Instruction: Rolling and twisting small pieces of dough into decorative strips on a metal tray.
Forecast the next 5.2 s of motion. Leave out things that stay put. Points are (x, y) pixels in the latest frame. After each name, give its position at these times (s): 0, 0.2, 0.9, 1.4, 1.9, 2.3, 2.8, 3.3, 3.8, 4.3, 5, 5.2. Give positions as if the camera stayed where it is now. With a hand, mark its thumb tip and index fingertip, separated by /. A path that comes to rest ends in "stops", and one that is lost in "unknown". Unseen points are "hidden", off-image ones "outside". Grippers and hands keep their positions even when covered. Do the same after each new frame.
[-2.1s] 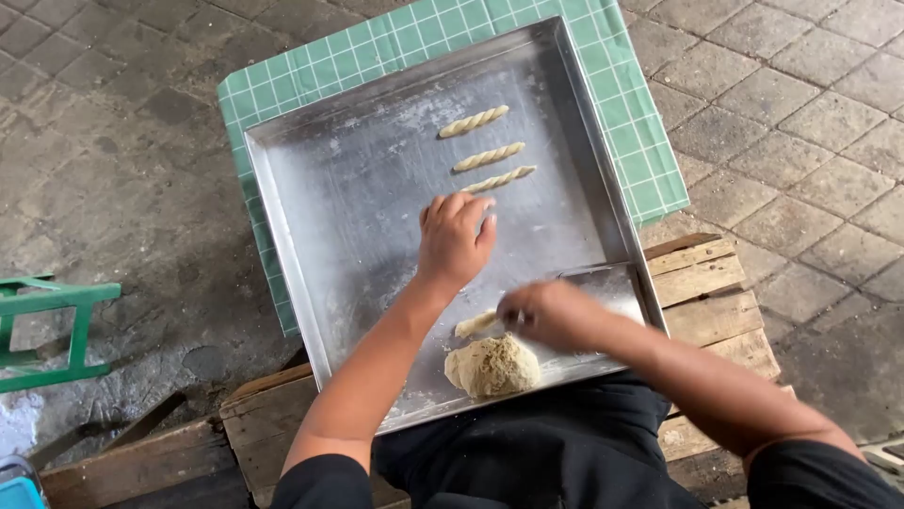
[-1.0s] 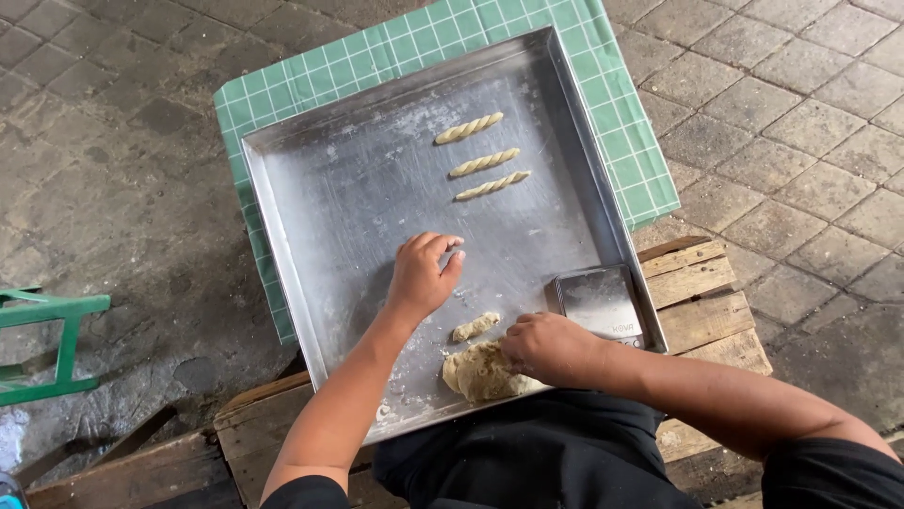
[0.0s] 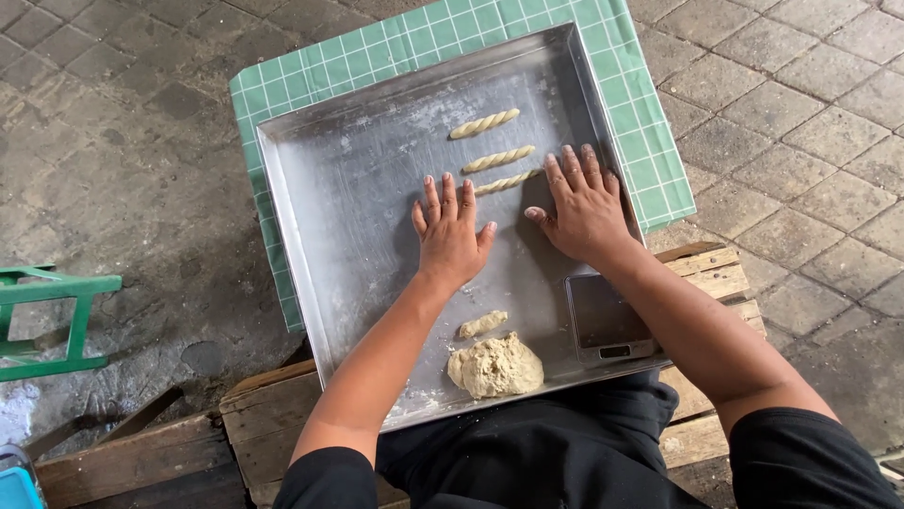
left hand: (492, 228)/(466, 185) (490, 227)/(463, 184) (486, 235)/(465, 190) (486, 221)/(470, 185) (475, 196)/(471, 188) (477, 197)/(474, 185) (474, 198)/(476, 190) (498, 227)/(490, 181) (509, 231)/(484, 181) (501, 237)/(479, 190) (489, 232)/(465, 190) (483, 225)/(466, 192)
right hand: (526, 211)/(551, 160) (526, 214)/(548, 167) (529, 228)/(541, 178) (543, 183)/(544, 168) (536, 180)/(536, 168) (536, 178)/(538, 167) (536, 177)/(537, 169) (515, 209)/(534, 162) (519, 215)/(544, 165) (523, 222)/(532, 182) (522, 215)/(556, 167) (539, 201)/(552, 168)

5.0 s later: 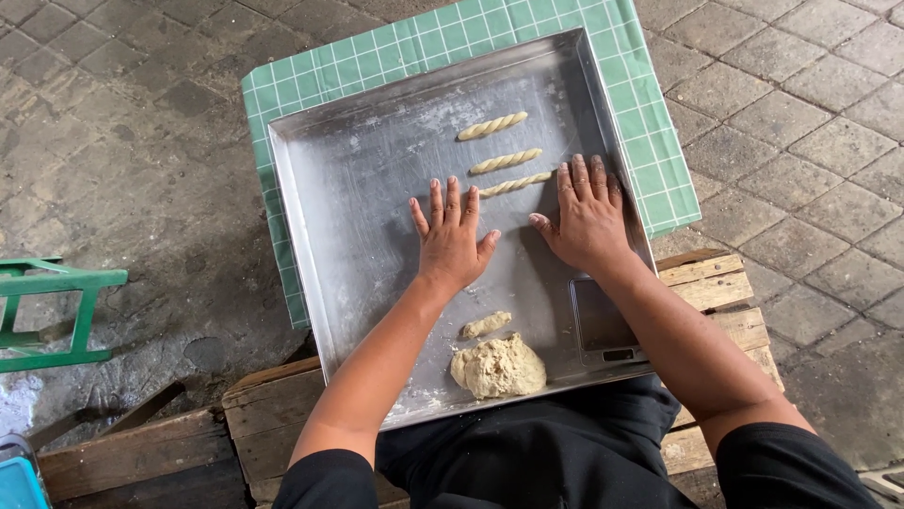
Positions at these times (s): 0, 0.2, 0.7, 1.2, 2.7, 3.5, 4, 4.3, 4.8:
thin twisted dough strip: (514, 184) (515, 185) (513, 184) (514, 184) (514, 183) (505, 187) (500, 189) (493, 191) (517, 184)
left hand: (496, 233)/(473, 191) (491, 226)/(474, 193) (479, 199)/(475, 190) (480, 212)/(478, 192) (501, 231)/(486, 186) (514, 246)/(525, 192) (490, 229)/(480, 177) (484, 209)/(476, 163) (484, 198)/(479, 165)
right hand: (529, 216)/(564, 169) (546, 203)/(560, 171) (555, 179)/(553, 166) (558, 189)/(557, 174) (529, 220)/(551, 169) (523, 229)/(519, 179) (504, 235)/(513, 184) (505, 230)/(500, 187) (558, 197)/(555, 167)

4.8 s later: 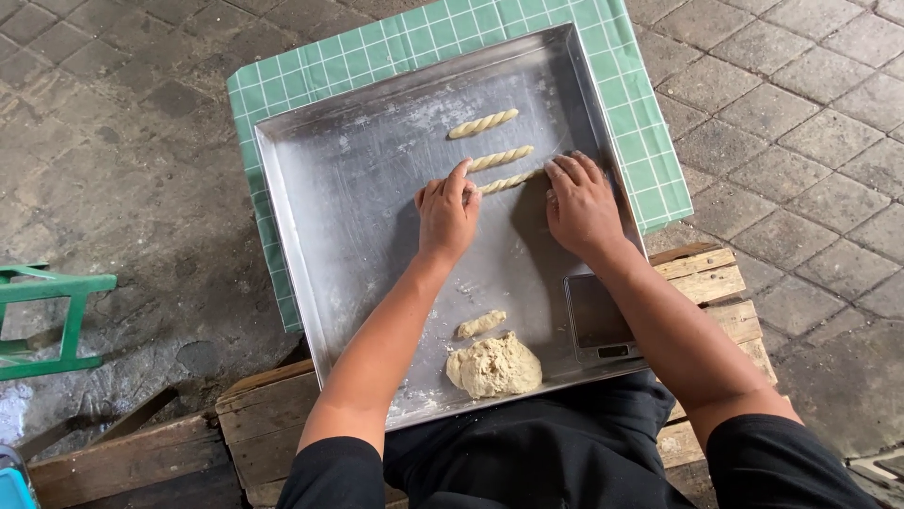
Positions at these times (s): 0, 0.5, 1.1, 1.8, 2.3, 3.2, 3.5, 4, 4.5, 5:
left hand: (475, 198)/(469, 164) (457, 244)/(457, 219) (466, 272)/(461, 247) (464, 203)/(462, 195) (487, 220)/(476, 184) (486, 231)/(452, 185) (484, 231)/(450, 184) (488, 231)/(454, 187) (488, 199)/(482, 189) (480, 188)/(466, 155)
right hand: (549, 195)/(545, 165) (550, 324)/(570, 262) (547, 307)/(557, 247) (547, 178)/(549, 170) (514, 218)/(520, 177) (511, 222)/(539, 155) (534, 211)/(565, 143) (530, 218)/(563, 147) (521, 186)/(524, 171) (525, 175)/(540, 129)

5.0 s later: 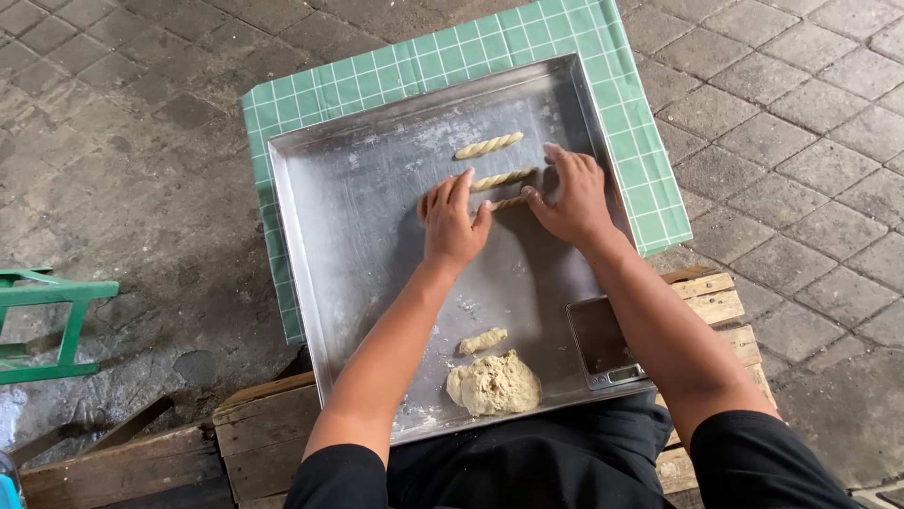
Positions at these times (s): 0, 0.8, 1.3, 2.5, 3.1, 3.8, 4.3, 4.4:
left hand: (484, 205)/(472, 174) (507, 222)/(498, 175) (478, 180)/(465, 149) (452, 193)/(445, 157) (491, 229)/(491, 195) (483, 232)/(480, 196) (496, 260)/(490, 209) (496, 260)/(489, 208)
right hand: (528, 195)/(544, 150) (510, 212)/(516, 167) (519, 168)/(514, 136) (528, 166)/(534, 135) (500, 229)/(499, 192) (515, 232)/(518, 191) (498, 253)/(508, 200) (498, 253)/(508, 202)

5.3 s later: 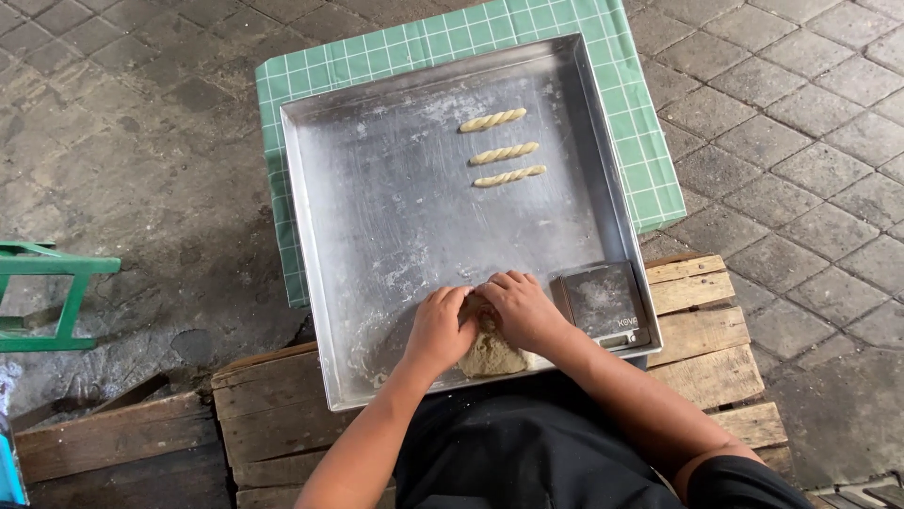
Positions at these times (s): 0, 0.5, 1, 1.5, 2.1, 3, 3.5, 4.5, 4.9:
short dough log: (475, 303) (484, 289) (484, 298) (487, 311) (483, 316) (480, 319) (469, 323) (457, 332) (458, 327)
left hand: (473, 317)/(472, 293) (472, 303)/(466, 295) (478, 293)/(474, 294) (481, 303)/(474, 299) (481, 306)/(471, 305) (477, 312)/(474, 298) (473, 321)/(468, 304) (474, 325)/(464, 322) (459, 316)/(458, 318)
right hand: (486, 310)/(486, 300) (491, 296)/(490, 283) (483, 301)/(481, 288) (486, 321)/(486, 291) (484, 326)/(491, 312) (502, 317)/(502, 295) (541, 270)/(535, 253) (540, 285)/(543, 263) (550, 268)/(549, 262)

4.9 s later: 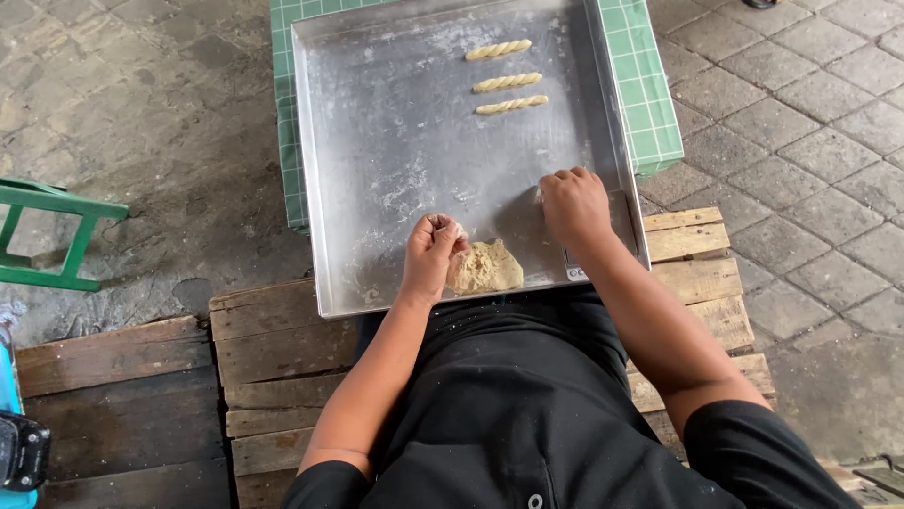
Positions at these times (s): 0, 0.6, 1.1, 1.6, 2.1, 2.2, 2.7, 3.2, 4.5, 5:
short dough log: (452, 232) (453, 231) (455, 230) (467, 234) (475, 234) (472, 237) (468, 239) (472, 229) (466, 231) hidden
small dough ball: (540, 194) (522, 178) (529, 171) (528, 184) stops
small dough ball: hidden hidden hidden hidden hidden hidden hidden (546, 174) (533, 176) (528, 185)
left hand: (454, 224)/(453, 228) (450, 223)/(451, 225) (454, 226)/(457, 223) (467, 232)/(466, 217) (481, 235)/(468, 218) (478, 233)/(463, 219) (474, 235)/(470, 231) (475, 233)/(473, 218) (471, 241)/(470, 216) (470, 226)/(468, 220)
right hand: (547, 199)/(547, 193) (537, 182)/(531, 179) (537, 173)/(529, 169) (484, 247)/(473, 214) (483, 250)/(480, 228) (482, 248)/(482, 230) (506, 224)/(507, 214) (551, 175)/(554, 154) (526, 185)/(533, 178) (533, 174)/(530, 158)

